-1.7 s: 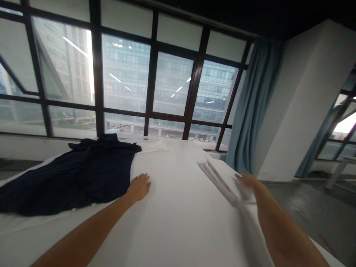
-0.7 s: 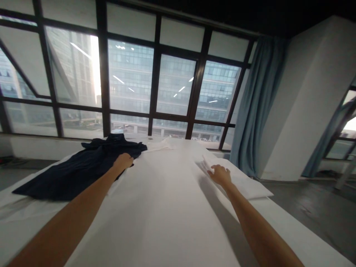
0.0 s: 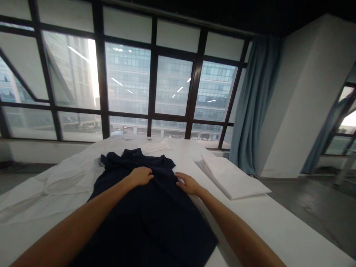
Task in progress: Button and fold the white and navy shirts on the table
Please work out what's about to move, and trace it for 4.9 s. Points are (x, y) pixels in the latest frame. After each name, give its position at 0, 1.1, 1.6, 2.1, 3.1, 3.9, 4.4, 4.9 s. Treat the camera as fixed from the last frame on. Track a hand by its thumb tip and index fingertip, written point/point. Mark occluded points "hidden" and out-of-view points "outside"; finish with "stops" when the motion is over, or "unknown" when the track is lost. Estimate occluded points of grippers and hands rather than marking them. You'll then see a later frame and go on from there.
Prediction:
navy short-sleeved shirt: (146, 211) (150, 217) (153, 209) (152, 211) (152, 209) (155, 186) (154, 201) (154, 199)
left hand: (154, 178)/(152, 177) (114, 169)/(109, 170) (120, 148)/(118, 146) (97, 152)/(98, 153) unknown
right hand: (177, 183)/(174, 176) (196, 175)/(200, 179) (197, 177)/(200, 177) (197, 177)/(199, 176) (182, 170)/(186, 172) (174, 151)/(177, 147) (192, 167)/(193, 169) (192, 170)/(192, 170)

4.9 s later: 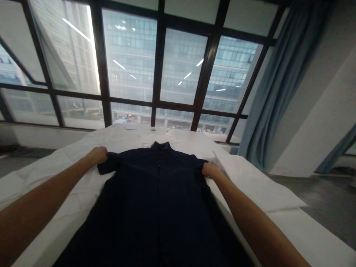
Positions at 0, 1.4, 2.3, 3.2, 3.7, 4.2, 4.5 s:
right hand: (203, 170)/(203, 169) (164, 163)/(164, 164) stops

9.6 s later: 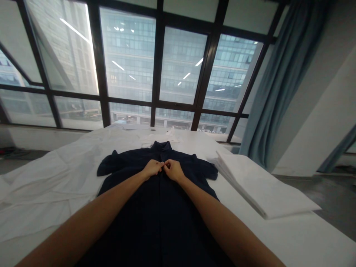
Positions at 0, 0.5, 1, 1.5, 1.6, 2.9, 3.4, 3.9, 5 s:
navy short-sleeved shirt: (159, 205) (159, 206) (159, 206) (159, 205) (159, 205) (158, 203) (157, 198) (158, 196) (158, 203)
left hand: (163, 162)/(161, 170) (162, 165)/(159, 171) (163, 165)/(159, 171) (163, 164)/(160, 171) (163, 165)/(161, 171) (158, 165)/(158, 167) (161, 159)/(160, 161) stops
right hand: (164, 165)/(164, 167) (163, 167)/(163, 168) (163, 166)/(165, 168) (164, 166)/(164, 168) (163, 166)/(165, 168) (164, 159)/(165, 161) stops

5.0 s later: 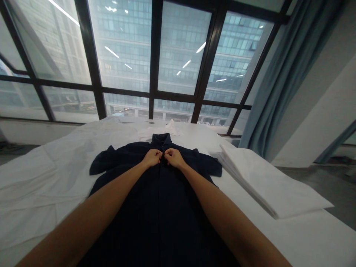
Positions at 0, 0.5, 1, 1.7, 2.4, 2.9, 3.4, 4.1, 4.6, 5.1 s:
navy short-sleeved shirt: (159, 202) (158, 203) (158, 203) (159, 202) (158, 203) (158, 204) (158, 213) (161, 195) (159, 211) (158, 209)
left hand: (162, 154)/(162, 158) (163, 152)/(163, 158) (161, 152)/(163, 157) (162, 153)/(163, 156) (141, 151)/(138, 148) (104, 155)/(101, 150) (96, 157)/(96, 152) (163, 139)/(161, 141) (151, 149)/(151, 139) (154, 153)/(154, 150)
right hand: (165, 155)/(165, 155) (164, 155)/(165, 156) (164, 154)/(164, 156) (163, 153)/(164, 156) (186, 154)/(189, 152) (203, 158)/(206, 158) (205, 165)/(208, 164) (166, 141)/(166, 141) (174, 151)/(177, 139) (174, 152)/(175, 160)

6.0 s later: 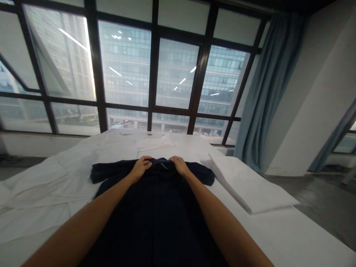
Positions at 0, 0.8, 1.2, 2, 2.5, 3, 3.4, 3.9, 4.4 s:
left hand: (154, 164)/(152, 160) (151, 171)/(153, 162) (149, 167)/(150, 157) (152, 159)/(151, 151) (152, 162)/(153, 162) (147, 160)/(148, 163) (146, 158)/(146, 161) (156, 161)/(157, 158) (160, 171)/(159, 171)
right hand: (172, 159)/(169, 163) (175, 159)/(172, 153) (175, 163)/(172, 156) (173, 163)/(172, 156) (174, 166)/(171, 159) (171, 164)/(170, 157) (174, 168)/(171, 162) (172, 164)/(165, 158) (171, 163)/(165, 159)

